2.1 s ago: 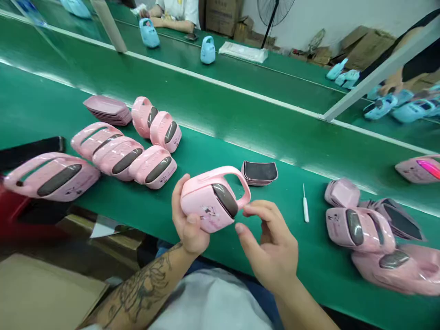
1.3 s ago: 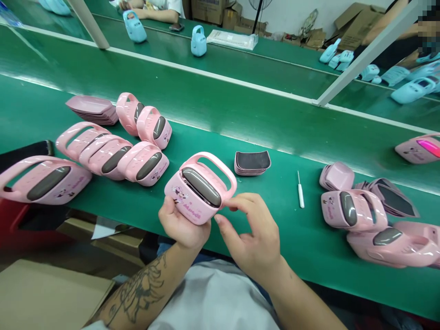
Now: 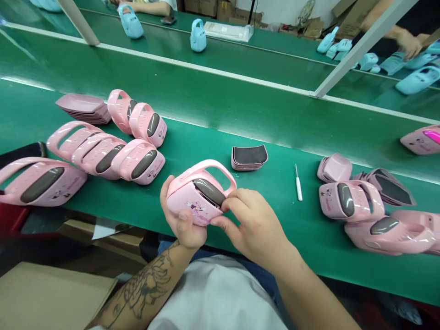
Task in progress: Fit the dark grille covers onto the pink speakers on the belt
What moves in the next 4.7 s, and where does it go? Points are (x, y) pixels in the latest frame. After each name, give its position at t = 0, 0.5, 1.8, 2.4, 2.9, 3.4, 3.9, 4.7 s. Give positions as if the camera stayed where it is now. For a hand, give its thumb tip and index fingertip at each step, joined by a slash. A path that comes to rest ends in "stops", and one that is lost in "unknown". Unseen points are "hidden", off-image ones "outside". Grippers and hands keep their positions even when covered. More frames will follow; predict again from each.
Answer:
pink speaker with handle: (199, 194) (233, 190) (263, 214) (245, 221) (237, 220) (238, 218) (240, 219) (224, 207)
left hand: (183, 206)/(178, 178) (209, 196)/(211, 179) (272, 251)/(254, 190) (249, 251)/(243, 201) (248, 243)/(241, 202) (243, 236)/(235, 201) (250, 239)/(238, 201) (226, 221)/(219, 186)
right hand: (215, 216)/(222, 215) (243, 207)/(237, 182) (299, 199)/(265, 187) (247, 236)/(242, 201) (248, 230)/(234, 206) (243, 233)/(244, 203) (244, 237)/(239, 204) (232, 207)/(224, 187)

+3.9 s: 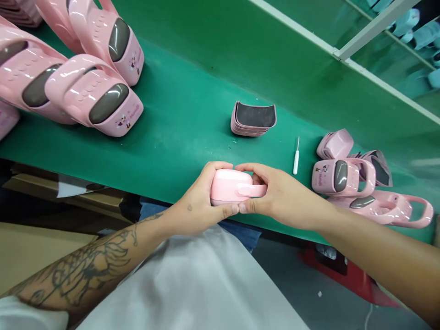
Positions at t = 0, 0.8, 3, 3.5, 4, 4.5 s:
pink speaker with handle: (234, 188) (217, 174) (236, 165) (226, 169) (217, 160) (209, 150)
small white screwdriver: (296, 158) (296, 158) (296, 158) (296, 158) (296, 158) (297, 140)
left hand: (243, 208)/(233, 169) (217, 188)/(212, 148) unknown
right hand: (236, 206)/(232, 172) (227, 174)/(219, 150) (229, 186)/(244, 171) (220, 194)/(229, 173) (279, 161)/(276, 146) (293, 150)/(284, 148)

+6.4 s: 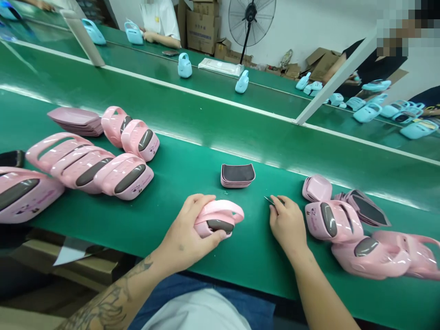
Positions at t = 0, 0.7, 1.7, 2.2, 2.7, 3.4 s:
pink speaker with handle: (217, 219) (228, 223) (232, 225) (232, 227) (236, 228) (215, 210)
small white screwdriver: (270, 202) (299, 198) stops
left hand: (220, 230)/(213, 199) (228, 240)/(225, 206) (229, 241)/(229, 201) (231, 237)/(229, 204) (237, 243)/(230, 210) (190, 200)/(202, 192)
right hand: (271, 205)/(266, 197) (231, 239)/(240, 223) (232, 239)/(247, 227) (237, 244)/(250, 230) (236, 242)/(253, 234) (217, 239)/(226, 210)

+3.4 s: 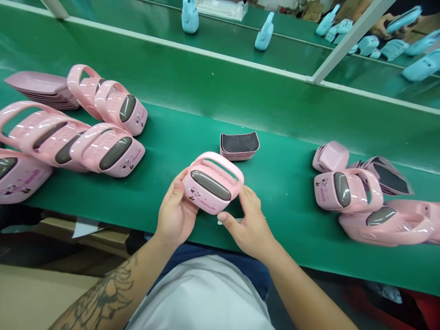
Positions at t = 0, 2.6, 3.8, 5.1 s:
pink speaker with handle: (212, 184) (171, 181) (177, 186) (192, 182)
left hand: (182, 174)/(197, 166) (267, 244)/(268, 244) (188, 203)/(182, 165) (197, 185)/(202, 166)
right hand: (215, 213)/(224, 185) (169, 207)/(174, 168) (179, 199)/(177, 168) (204, 188)/(197, 163)

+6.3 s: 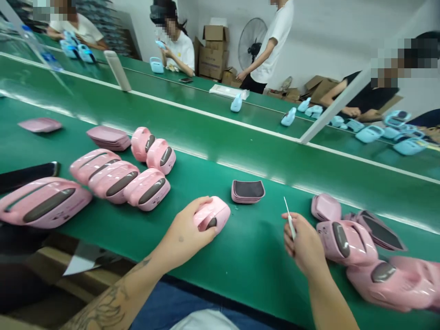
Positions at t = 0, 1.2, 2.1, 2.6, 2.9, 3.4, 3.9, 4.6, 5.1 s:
pink speaker with handle: (212, 215) (212, 219) (217, 222) (208, 225) (205, 229) (205, 229) (206, 230) (209, 228) (206, 226)
small white screwdriver: (289, 220) hidden hidden hidden hidden hidden (281, 214) (259, 231) (277, 257)
left hand: (211, 225)/(211, 201) (216, 225)/(216, 209) (223, 225)/(217, 212) (212, 238)/(209, 217) (206, 249)/(206, 222) (210, 248)/(209, 214) (207, 252)/(207, 213) (209, 248)/(210, 210) (206, 241)/(206, 207)
right hand: (285, 214)/(275, 213) (231, 251)/(219, 228) (229, 254)/(228, 221) (272, 236)/(267, 216) (267, 235)/(254, 222) (245, 240)/(227, 234) (283, 216)/(282, 209) (210, 240)/(211, 205) (280, 262)/(276, 246)

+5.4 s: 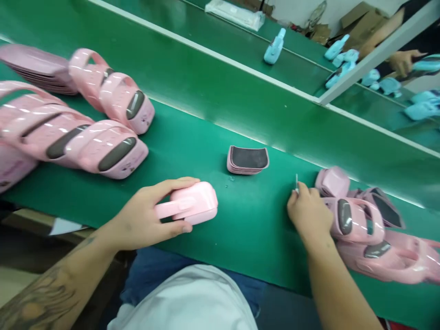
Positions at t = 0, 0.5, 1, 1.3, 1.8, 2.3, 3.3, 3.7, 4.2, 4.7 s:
pink speaker with handle: (192, 204) (190, 207) (187, 206) (190, 204) (190, 201) (228, 214) (315, 235) (307, 215) (274, 215) (236, 201)
small white screwdriver: (297, 186) (287, 194) stops
left hand: (188, 221)/(194, 182) (191, 232)/(197, 182) (193, 229)/(197, 180) (196, 221)/(201, 182) (189, 217)/(193, 178) (215, 257)/(211, 188) (316, 269)/(317, 211) (302, 225)/(294, 185) (287, 280)/(278, 195) (216, 178)/(220, 180)
right hand: (292, 190)/(296, 181) (190, 225)/(196, 177) (195, 226)/(191, 179) (197, 220)/(193, 177) (195, 220)/(197, 176) (256, 240)/(236, 196) (329, 265)/(304, 215) (326, 233)/(293, 204) (291, 218)/(254, 192) (263, 206)/(234, 194)

